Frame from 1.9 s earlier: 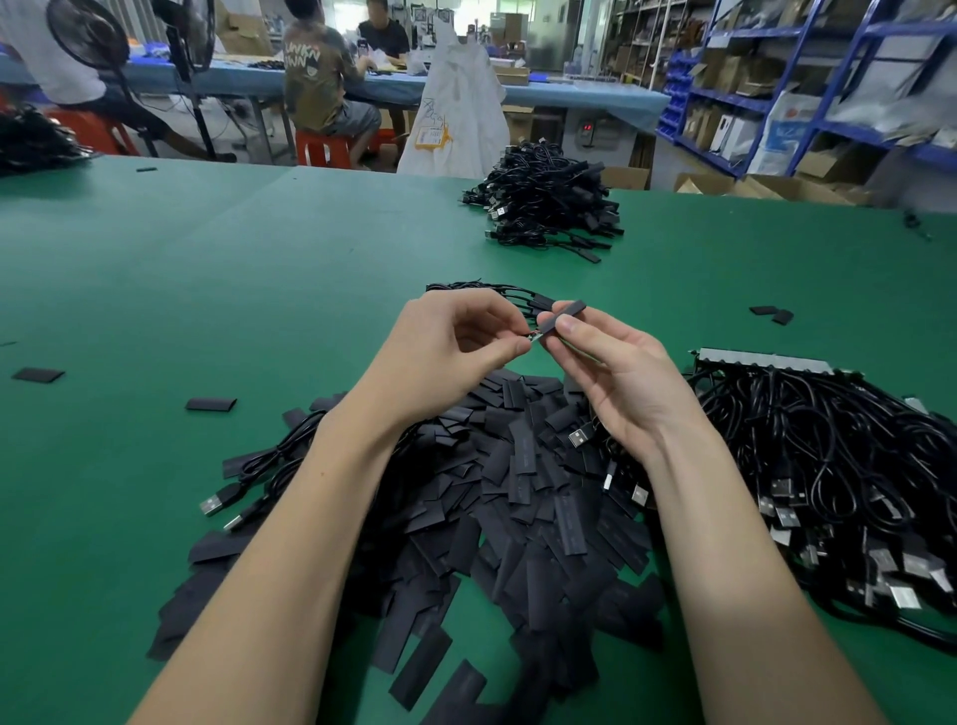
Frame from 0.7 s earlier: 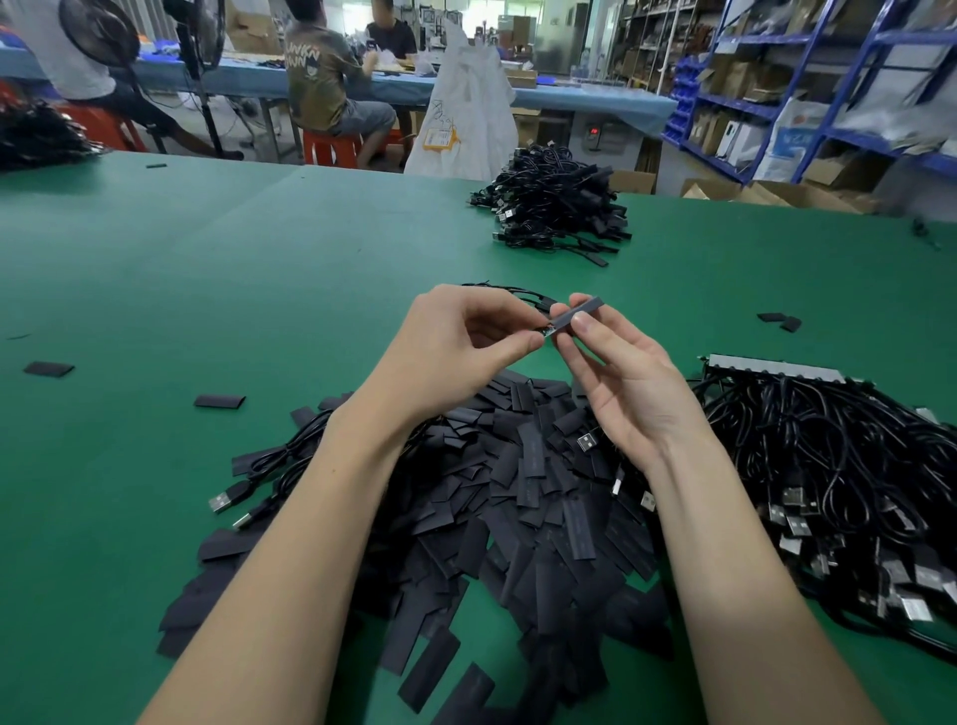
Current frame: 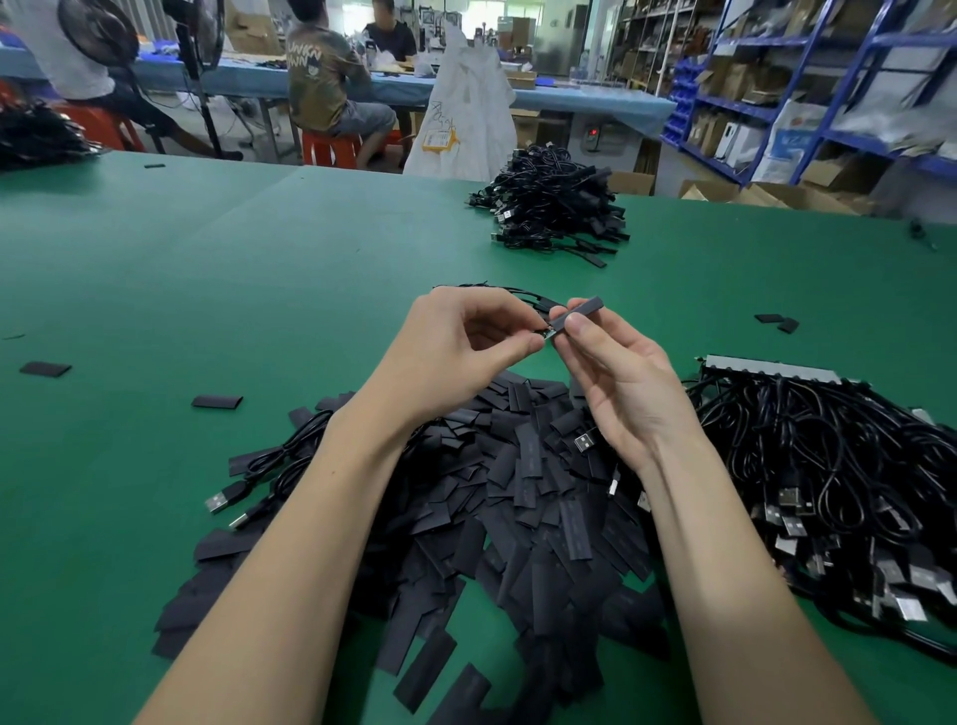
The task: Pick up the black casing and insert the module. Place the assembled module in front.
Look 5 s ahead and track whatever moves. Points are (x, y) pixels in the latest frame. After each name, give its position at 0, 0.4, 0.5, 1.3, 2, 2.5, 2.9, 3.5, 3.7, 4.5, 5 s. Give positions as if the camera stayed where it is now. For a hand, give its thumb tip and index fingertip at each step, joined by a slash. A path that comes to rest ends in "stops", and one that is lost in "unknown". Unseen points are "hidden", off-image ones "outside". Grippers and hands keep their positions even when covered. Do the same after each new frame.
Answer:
black sleeve casing: (577, 314) (571, 314) (570, 314) (574, 315) (562, 309) (557, 312) (555, 315) (577, 289) (559, 284) (561, 295) (561, 295)
black USB cable with circuit module: (547, 333) (546, 332) (545, 330) (543, 333) (542, 327) (538, 326) (538, 329) (525, 290) (522, 272) (517, 294) (500, 293)
left hand: (536, 340)/(537, 332) (541, 339)/(525, 324) (542, 341)/(526, 330) (529, 338)/(534, 332) (541, 339)/(531, 330) (534, 335)/(518, 332) (532, 337)/(520, 338) (510, 295)/(515, 302) (514, 270)/(521, 271) (500, 323)/(509, 316) (443, 338)/(451, 345)
right hand: (574, 324)/(568, 305) (567, 324)/(559, 308) (567, 324)/(562, 308) (571, 322)/(564, 308) (561, 308)/(576, 282) (557, 309)/(567, 284) (553, 314)/(560, 294) (624, 288)/(612, 292) (639, 299)/(617, 303) (611, 311)/(590, 311) (563, 323)/(555, 323)

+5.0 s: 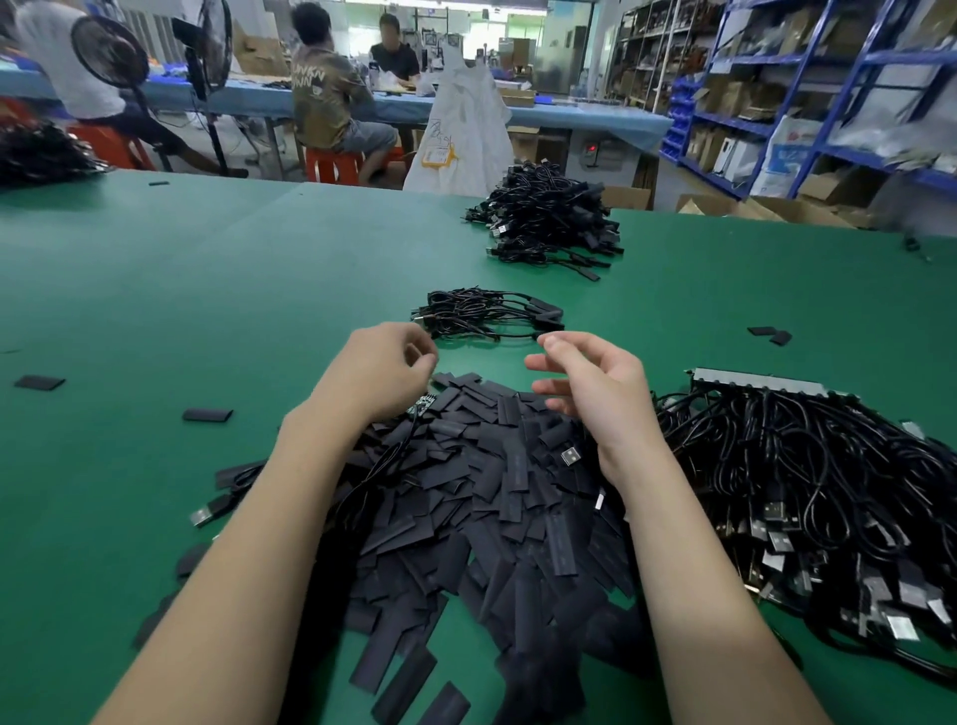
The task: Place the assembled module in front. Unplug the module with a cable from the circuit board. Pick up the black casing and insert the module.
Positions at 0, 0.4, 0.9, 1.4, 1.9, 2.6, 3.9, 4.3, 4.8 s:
black USB cable with circuit module: (387, 456) (382, 456) (431, 423) (482, 439) (497, 438) (472, 408) (474, 407) (471, 411) (471, 415)
black sleeve casing: hidden hidden hidden hidden hidden hidden (579, 347) (582, 330) (583, 319)
black USB cable with circuit module: (377, 456) (367, 464) (394, 433) (448, 444) (435, 442) (431, 456) hidden hidden hidden
black USB cable with circuit module: (369, 466) (360, 478) (380, 443) (433, 455) (421, 450) (418, 467) hidden hidden hidden
left hand: (431, 351)/(438, 359) (416, 393)/(403, 395) (477, 314)/(466, 320) (524, 347)/(526, 348) (501, 325)/(496, 326) (528, 338)/(531, 338) (528, 353)/(533, 354) stops
right hand: (548, 337)/(541, 337) (502, 357)/(495, 359) (483, 335)/(483, 332) (529, 349)/(528, 346) (542, 332)/(540, 329) (540, 316)/(533, 334) (576, 333)/(588, 335) (569, 325)/(573, 319) (577, 314)/(574, 312)

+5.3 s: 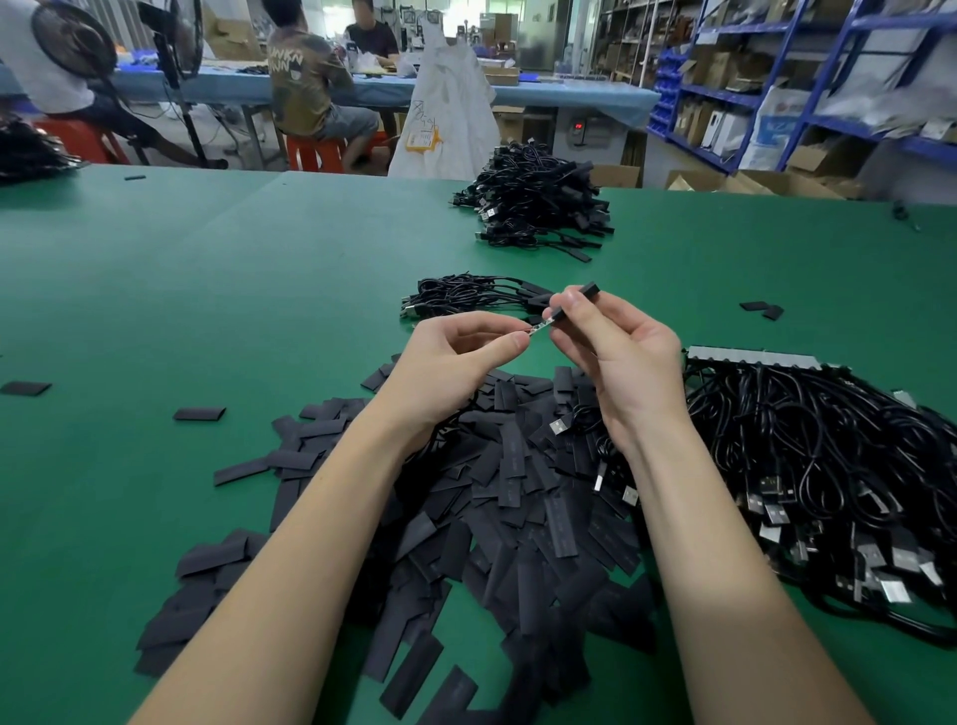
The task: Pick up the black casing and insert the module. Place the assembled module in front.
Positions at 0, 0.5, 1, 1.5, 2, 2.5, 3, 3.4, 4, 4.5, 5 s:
black USB cable with circuit module: (464, 407) (461, 411) (455, 420) (457, 418) (456, 419) (458, 418) (457, 417) (456, 420) (462, 416) (416, 332) (490, 293)
black sleeve casing: (574, 302) (574, 303) (563, 309) (552, 310) (544, 309) (547, 307) (546, 306) (545, 310) (554, 314) (510, 236) (549, 289)
black USB cable with circuit module: (416, 456) (416, 456) (416, 456) (416, 456) (416, 456) (416, 456) (416, 456) (416, 456) (416, 456) (416, 456) (398, 449)
left hand: (524, 337)/(529, 334) (523, 332)/(531, 330) (525, 345)/(518, 333) (525, 334)/(525, 324) (524, 334)/(518, 324) (529, 331)/(521, 325) (530, 332)/(523, 327) (527, 333)/(519, 328) (521, 348)/(516, 349) (461, 245)/(464, 249) (528, 287)/(521, 261)
right hand: (565, 300)/(563, 297) (568, 298)/(564, 297) (554, 303)/(551, 308) (542, 306)/(538, 308) (543, 302)/(553, 284) (542, 301)/(550, 283) (541, 301)/(551, 285) (540, 303)/(553, 288) (549, 307)/(561, 293) (608, 293)/(600, 289) (595, 299)/(571, 298)

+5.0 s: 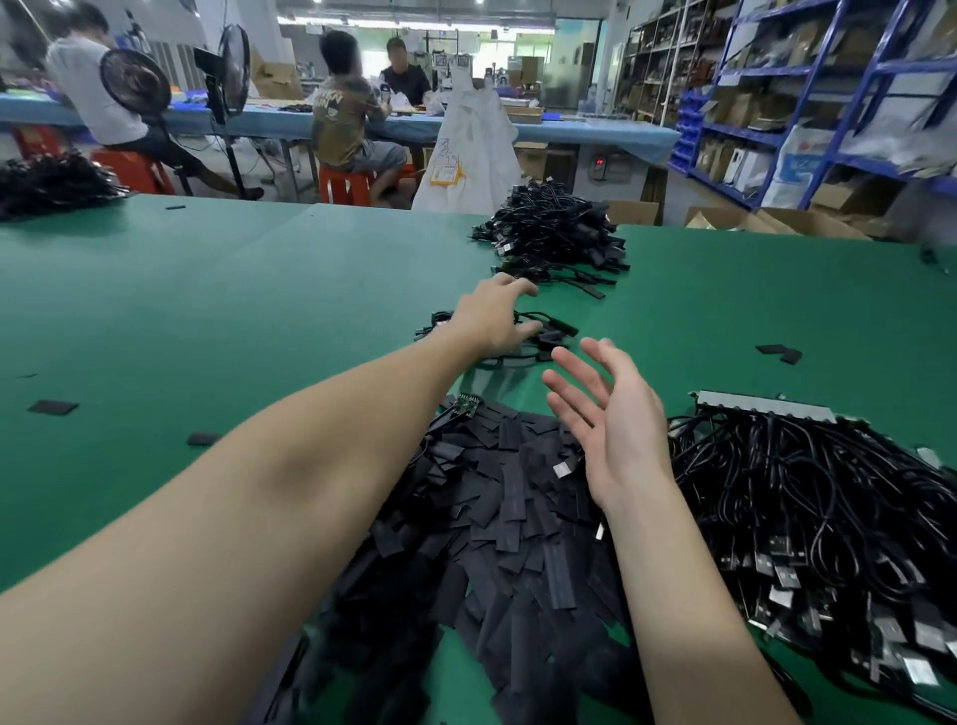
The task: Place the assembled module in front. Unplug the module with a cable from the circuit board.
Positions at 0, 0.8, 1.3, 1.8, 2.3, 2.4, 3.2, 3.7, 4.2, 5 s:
black USB cable with circuit module: (389, 464) (380, 466) (445, 574) (462, 558) (462, 585) (461, 588) (450, 548) (439, 551) (431, 552) (431, 557)
black USB cable with circuit module: (373, 475) (361, 474) (424, 580) (435, 567) (425, 596) (423, 598) (426, 557) (461, 596) stops
black sleeve casing: hidden hidden hidden hidden hidden hidden hidden hidden (521, 637) (534, 426)
left hand: (538, 324)/(532, 298) (444, 363)/(444, 369) (498, 458)/(499, 463) (501, 439)/(501, 440) (506, 414)/(505, 419) (508, 416)/(512, 421) (445, 409)/(442, 416) (508, 433)/(504, 427) (503, 430)/(495, 428) (525, 430)/(514, 428)
right hand: (600, 343)/(577, 340) (495, 389)/(490, 398) (494, 458)/(473, 470) (504, 414)/(508, 409) (509, 429)/(516, 422) (509, 432)/(514, 425) (527, 403)/(532, 396) (522, 424)/(524, 427) (517, 636)/(511, 607) (520, 435)/(536, 415)

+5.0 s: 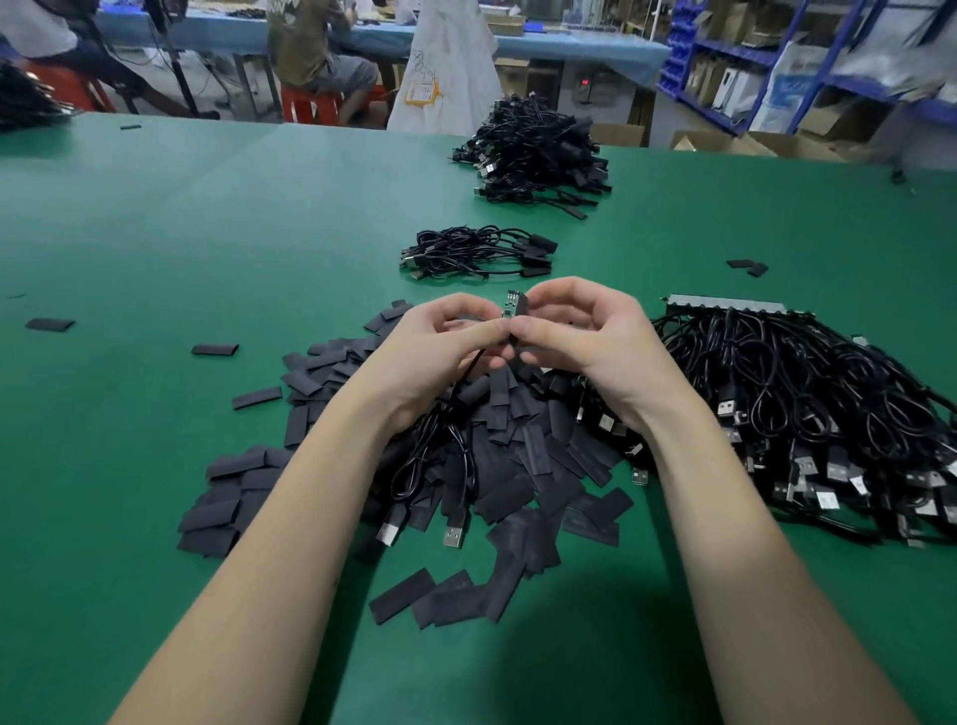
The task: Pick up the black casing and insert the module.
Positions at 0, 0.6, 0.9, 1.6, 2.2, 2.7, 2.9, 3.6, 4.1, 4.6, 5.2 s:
black sleeve casing: (522, 317) (540, 313) (570, 284) (565, 289) (566, 295) (565, 300) (564, 303) (556, 293) (550, 293) (547, 295) (538, 297)
left hand: (513, 324)/(504, 322) (517, 331)/(514, 328) (525, 341)/(527, 336) (530, 347)/(530, 338) (528, 357)/(529, 344) (532, 355)/(539, 343) (527, 356)/(536, 346) (523, 337)/(517, 321) (525, 329)/(510, 317) stops
right hand: (510, 324)/(524, 308) (534, 321)/(539, 308) (564, 286)/(571, 274) (567, 294)/(564, 278) (564, 300)/(563, 283) (564, 301)/(560, 292) (560, 303)/(558, 296) (551, 295)/(549, 288) (544, 294)/(544, 288) (541, 295)/(544, 288) (531, 297)/(535, 287)

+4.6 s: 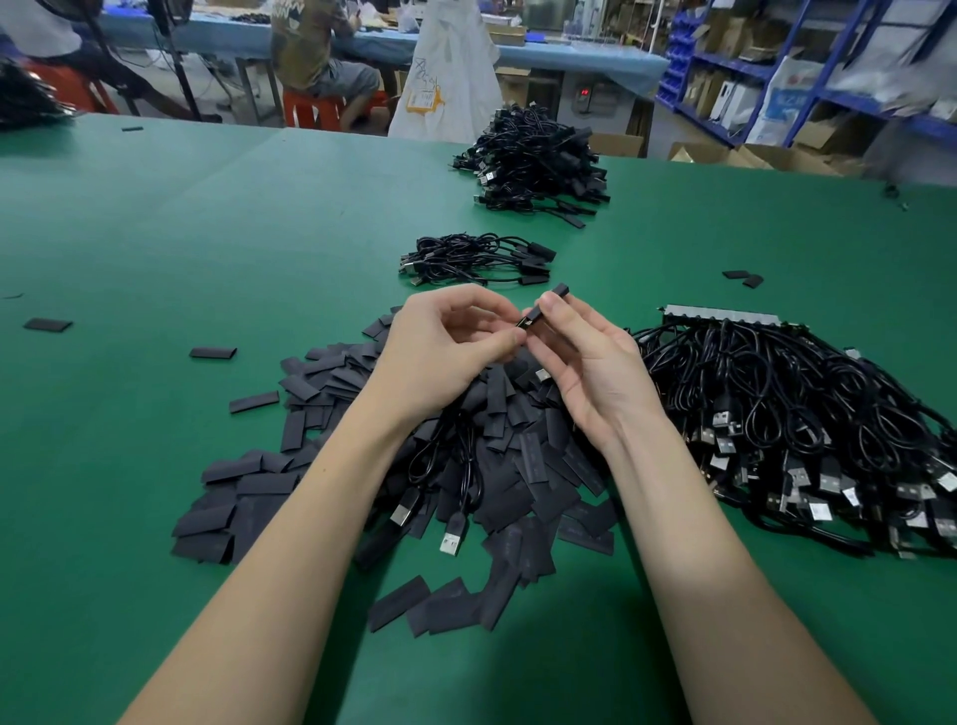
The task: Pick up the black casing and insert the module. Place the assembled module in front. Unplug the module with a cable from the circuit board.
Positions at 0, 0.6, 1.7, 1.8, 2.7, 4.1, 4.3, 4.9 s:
black USB cable with circuit module: (432, 432) (431, 436) (433, 437) (436, 436) (472, 250) stops
black USB cable with circuit module: (467, 459) (467, 459) (467, 459) (467, 459) (467, 459) (457, 416) (458, 417) (436, 397)
black sleeve casing: (546, 305) (537, 306) (537, 307) (542, 306) (540, 242) (543, 254) stops
black sleeve casing: hidden hidden hidden hidden hidden (507, 506) (506, 505) (485, 393)
left hand: (519, 340)/(514, 326) (517, 338)/(510, 327) (523, 337)/(511, 325) (521, 349)/(509, 342) (520, 217)/(519, 225) (455, 335)/(469, 321) (456, 332)/(470, 322) (466, 310)/(469, 309)
right hand: (539, 304)/(543, 298) (529, 306)/(534, 296) (532, 306)/(540, 284) (536, 306)/(545, 285) (579, 283)/(551, 284) (512, 434)/(502, 424) (524, 514)/(501, 484) (484, 409)/(497, 416)

